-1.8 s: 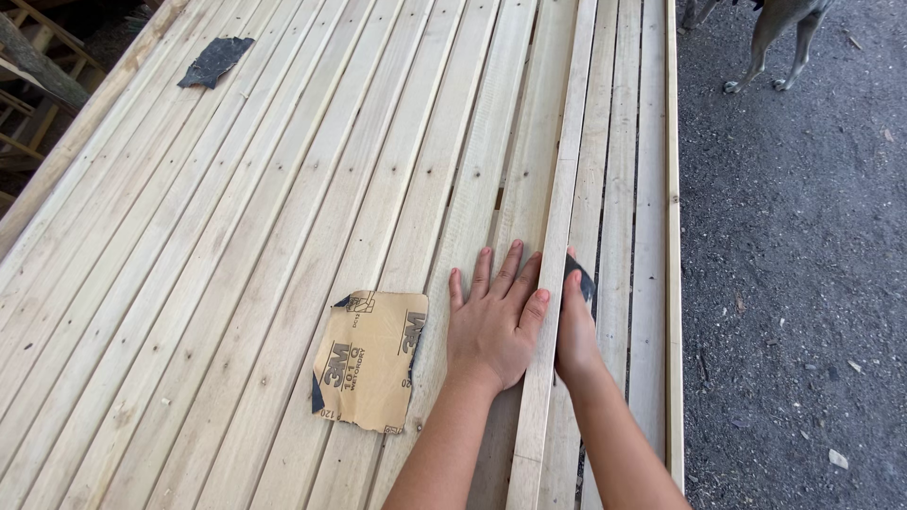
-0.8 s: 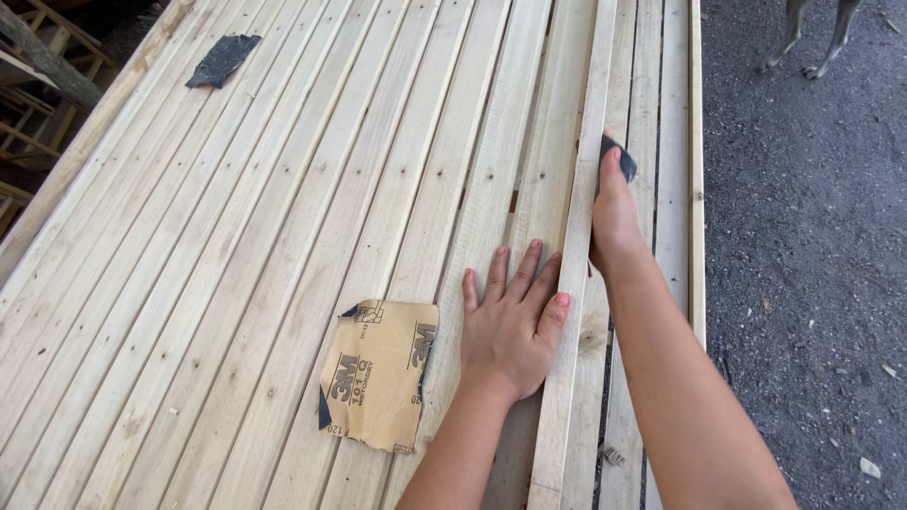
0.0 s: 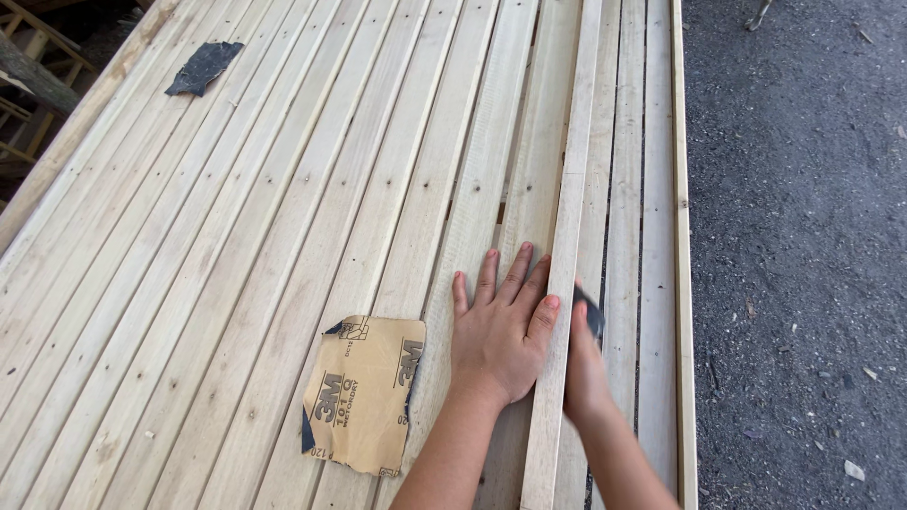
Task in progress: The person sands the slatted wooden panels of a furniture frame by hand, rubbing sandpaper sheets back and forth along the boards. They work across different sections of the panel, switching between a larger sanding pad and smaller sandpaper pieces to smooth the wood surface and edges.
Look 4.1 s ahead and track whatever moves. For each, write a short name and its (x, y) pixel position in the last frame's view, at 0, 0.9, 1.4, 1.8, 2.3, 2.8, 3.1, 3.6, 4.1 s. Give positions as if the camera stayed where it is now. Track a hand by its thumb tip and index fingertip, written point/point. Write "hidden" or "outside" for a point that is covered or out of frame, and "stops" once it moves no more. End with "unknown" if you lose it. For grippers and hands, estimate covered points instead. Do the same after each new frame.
sandpaper sheet with black grit and tan backing: (590, 315) (595, 240) (579, 353) (555, 466) (579, 509) (549, 461) (567, 317) (572, 275) (570, 186)
left hand: (555, 296)/(542, 255) (551, 295)/(541, 256) (547, 295)/(538, 256) (535, 348)/(528, 306) (461, 388)/(435, 342) (445, 401)/(397, 366) (435, 405)/(387, 373) (417, 412)/(369, 388) (438, 340)/(390, 329)
right hand: (583, 301)/(563, 274) (587, 233)/(555, 225) (570, 353)/(554, 320) (528, 442)/(556, 378) outside/(508, 436) (476, 506)/(469, 429) (485, 355)/(488, 295) (490, 323)/(481, 270) (509, 210)/(492, 163)

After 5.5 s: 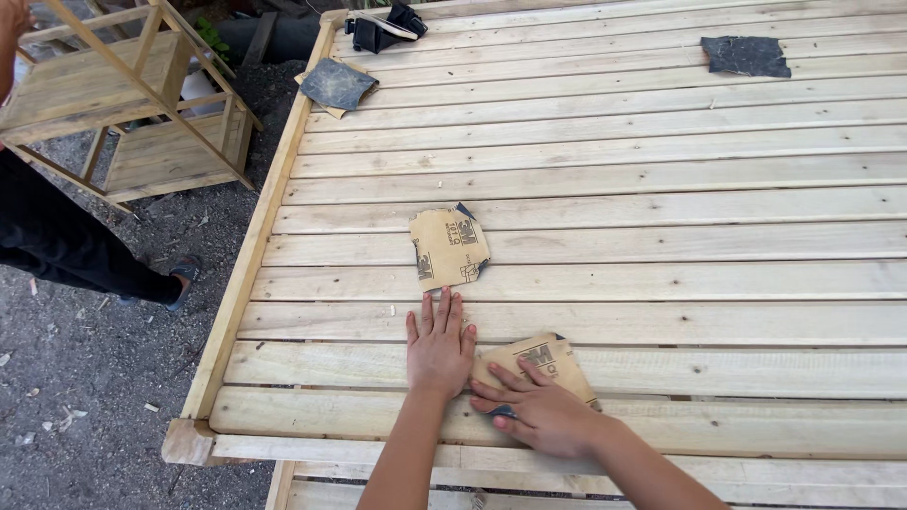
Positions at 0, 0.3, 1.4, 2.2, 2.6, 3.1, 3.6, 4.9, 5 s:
sandpaper sheet with black grit and tan backing: (536, 377) (666, 395) (523, 368) (554, 366) (579, 370) (695, 376) (530, 366) (511, 362) (496, 359)
left hand: (471, 325)/(455, 292) (502, 340)/(492, 306) (458, 342)/(447, 309) (464, 340)/(453, 307) (465, 342)/(456, 309) (461, 338)/(452, 307) (455, 334)/(450, 305) (452, 340)/(449, 311) (447, 338)/(448, 312)
right hand: (500, 424)/(479, 406) (616, 421)/(585, 398) (493, 397)/(475, 384) (534, 406)/(505, 382) (556, 408)/(526, 390) (662, 411)/(625, 384) (506, 409)/(482, 378) (483, 409)/(465, 390) (462, 407)/(451, 392)

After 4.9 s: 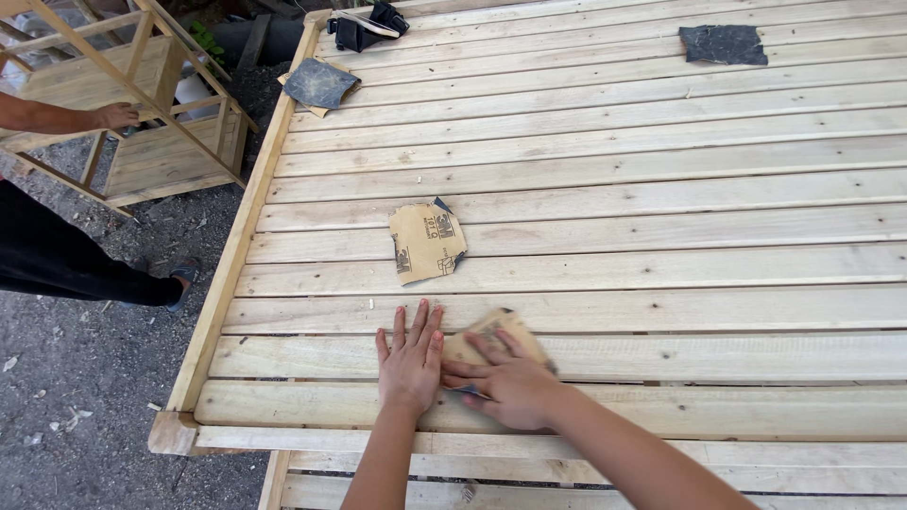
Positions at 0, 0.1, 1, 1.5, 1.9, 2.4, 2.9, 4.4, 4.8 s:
sandpaper sheet with black grit and tan backing: (496, 354) (482, 351) (550, 377) (474, 375) (671, 386) (566, 381) (471, 375) (587, 381) (626, 392)
left hand: (439, 334)/(437, 306) (434, 332)/(436, 306) (440, 329)/(443, 302) (442, 330)/(446, 300) (443, 329)/(445, 299) (444, 324)/(448, 296) (449, 327)/(450, 298) (564, 406)/(559, 404) (500, 361)/(496, 356)
right hand: (468, 400)/(452, 383) (447, 399)/(438, 385) (533, 419)/(508, 406) (446, 426)/(426, 419) (649, 427)/(621, 406) (552, 422)/(525, 400) (437, 432)/(422, 415) (602, 441)/(568, 390) (636, 433)/(617, 396)

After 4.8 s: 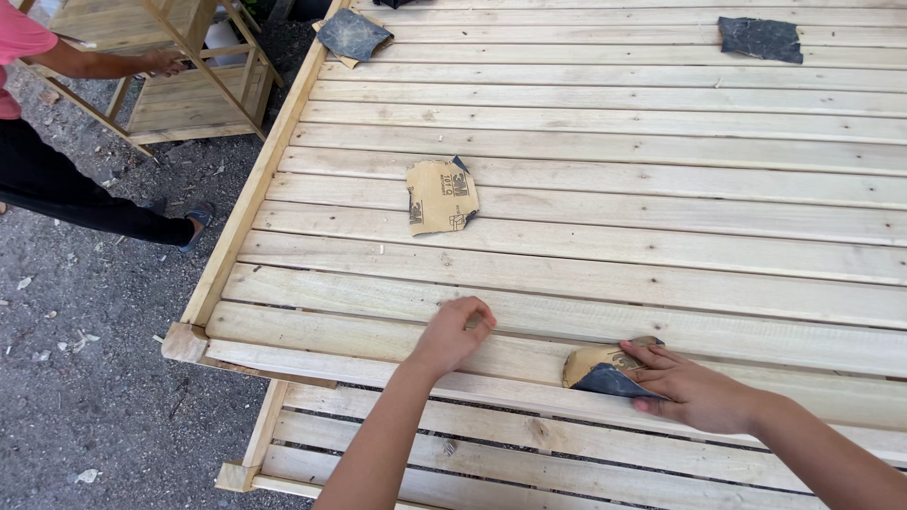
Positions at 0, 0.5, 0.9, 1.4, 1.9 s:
sandpaper sheet with black grit and tan backing: (612, 368) (475, 349) (550, 363) (608, 368) (488, 339)
left hand: (496, 325)/(492, 321) (453, 291)/(455, 273) (442, 293)/(439, 267) (446, 293)/(443, 266) (474, 370)/(469, 346)
right hand: (616, 406)/(603, 372) (487, 381)/(472, 354) (558, 400)/(536, 364) (615, 395)/(599, 364) (484, 373)/(476, 353)

